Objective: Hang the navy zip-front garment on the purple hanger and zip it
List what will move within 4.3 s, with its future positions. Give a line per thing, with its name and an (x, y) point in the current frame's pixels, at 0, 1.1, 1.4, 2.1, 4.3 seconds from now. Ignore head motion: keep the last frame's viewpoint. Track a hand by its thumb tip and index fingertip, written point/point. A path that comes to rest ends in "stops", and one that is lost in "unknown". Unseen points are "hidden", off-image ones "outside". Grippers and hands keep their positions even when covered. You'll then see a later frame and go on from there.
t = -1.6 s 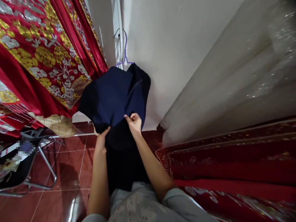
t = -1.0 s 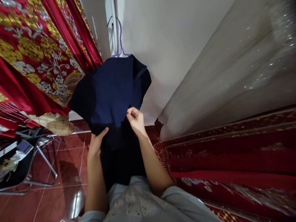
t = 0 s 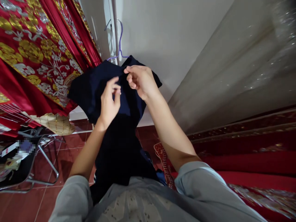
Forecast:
navy zip-front garment: (118, 93) (124, 89) (124, 110) (123, 103) (126, 88)
left hand: (122, 91)/(122, 86) (83, 99)/(88, 103) (105, 103)/(108, 105) (109, 110)/(102, 115) (90, 73)/(92, 77)
right hand: (124, 62)/(125, 71) (125, 110)/(127, 115) (123, 115)/(131, 105) (127, 80)/(130, 86) (173, 63)/(155, 74)

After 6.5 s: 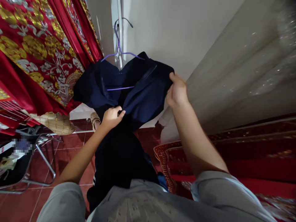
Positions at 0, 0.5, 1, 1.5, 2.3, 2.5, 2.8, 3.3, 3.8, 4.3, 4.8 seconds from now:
navy zip-front garment: (127, 94) (130, 93) (131, 92) (132, 91) (124, 87) (129, 91) (129, 90) (129, 85) (122, 89) (122, 107) (127, 108)
left hand: (124, 111)/(121, 113) (127, 121)/(122, 111) (124, 124)/(126, 117) (125, 124)/(129, 118) (132, 114)/(134, 109) (127, 85)/(127, 69) (124, 66)/(126, 66) (89, 92)/(89, 92) (90, 93)/(90, 93) (114, 100)/(113, 101) (119, 110)/(114, 113)
right hand: (169, 73)/(171, 70) (123, 123)/(127, 120) (124, 122)/(126, 123) (126, 121)/(126, 123) (127, 58)/(125, 64) (128, 65)/(129, 72) (128, 80)/(130, 83) (129, 94)/(130, 96) (129, 86)/(135, 76) unknown

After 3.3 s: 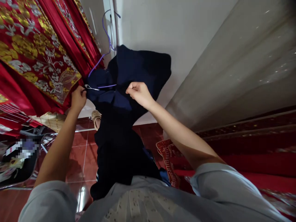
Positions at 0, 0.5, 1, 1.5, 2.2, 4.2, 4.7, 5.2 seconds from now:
navy zip-front garment: (127, 81) (120, 86) (120, 105) (125, 105) (117, 100) (131, 80) (98, 116) (114, 86)
purple wire hanger: (111, 47) (111, 47) (111, 47) (111, 47) (110, 48) (107, 42) (87, 85) (139, 37)
left hand: (87, 92)/(87, 91) (88, 92)/(88, 93) (111, 99)/(111, 99) (117, 108)/(113, 111) (89, 100)/(86, 106) (96, 62)/(91, 65) (105, 78)/(102, 73) unknown
right hand: (126, 91)/(128, 94) (127, 83)/(133, 72) unknown

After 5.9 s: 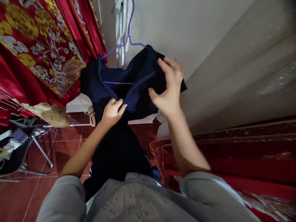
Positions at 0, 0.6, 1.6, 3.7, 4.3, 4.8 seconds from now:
navy zip-front garment: (127, 88) (128, 86) (129, 86) (121, 90) (123, 105) (135, 107)
left hand: (125, 104)/(123, 105) (129, 119)/(134, 114) (129, 119)/(130, 123) (99, 61)/(101, 62) (130, 114)/(131, 107) (113, 113)/(109, 112)
right hand: (150, 91)/(155, 67) (130, 118)/(131, 116) (130, 120)/(131, 122) (153, 98)/(154, 98) (125, 86)/(119, 99) (138, 89)/(140, 89)

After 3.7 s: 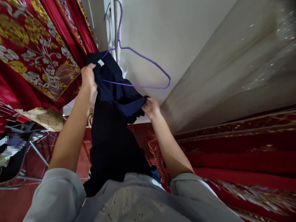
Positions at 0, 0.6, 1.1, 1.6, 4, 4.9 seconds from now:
navy zip-front garment: (116, 91) (117, 106) (129, 108) (112, 103) (114, 106) (115, 82)
purple wire hanger: (118, 45) (118, 45) (118, 45) (118, 45) (103, 54) (96, 28)
left hand: (92, 65)/(94, 65) (123, 115)/(124, 108) (108, 114)/(105, 114) (89, 104)/(83, 109) (98, 54)/(101, 54) (76, 77)/(71, 64)
right hand: (148, 98)/(148, 98) (117, 88)/(113, 101) (130, 91)/(132, 90) (119, 79)/(119, 78) (125, 147)/(119, 136) (167, 37)/(151, 47)

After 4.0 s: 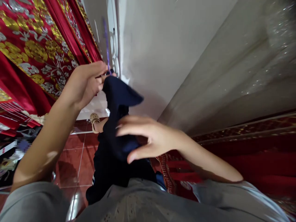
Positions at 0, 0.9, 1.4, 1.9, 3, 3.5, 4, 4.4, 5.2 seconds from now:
navy zip-front garment: (119, 111) (120, 89) (118, 88) (121, 96) (120, 96) (121, 95) (122, 93) (112, 91) (131, 120)
purple wire hanger: (109, 67) (104, 46) (110, 52) (115, 59) stops
left hand: (105, 67)/(108, 67) (86, 86)/(82, 75) (118, 111)/(115, 106) (118, 123)/(108, 115) (122, 131)/(123, 132) (120, 97)/(119, 89) (128, 73)/(125, 80) (73, 72)/(75, 79) (124, 121)/(117, 126)
right hand: (131, 148)/(125, 138) (166, 50)/(152, 58) unknown

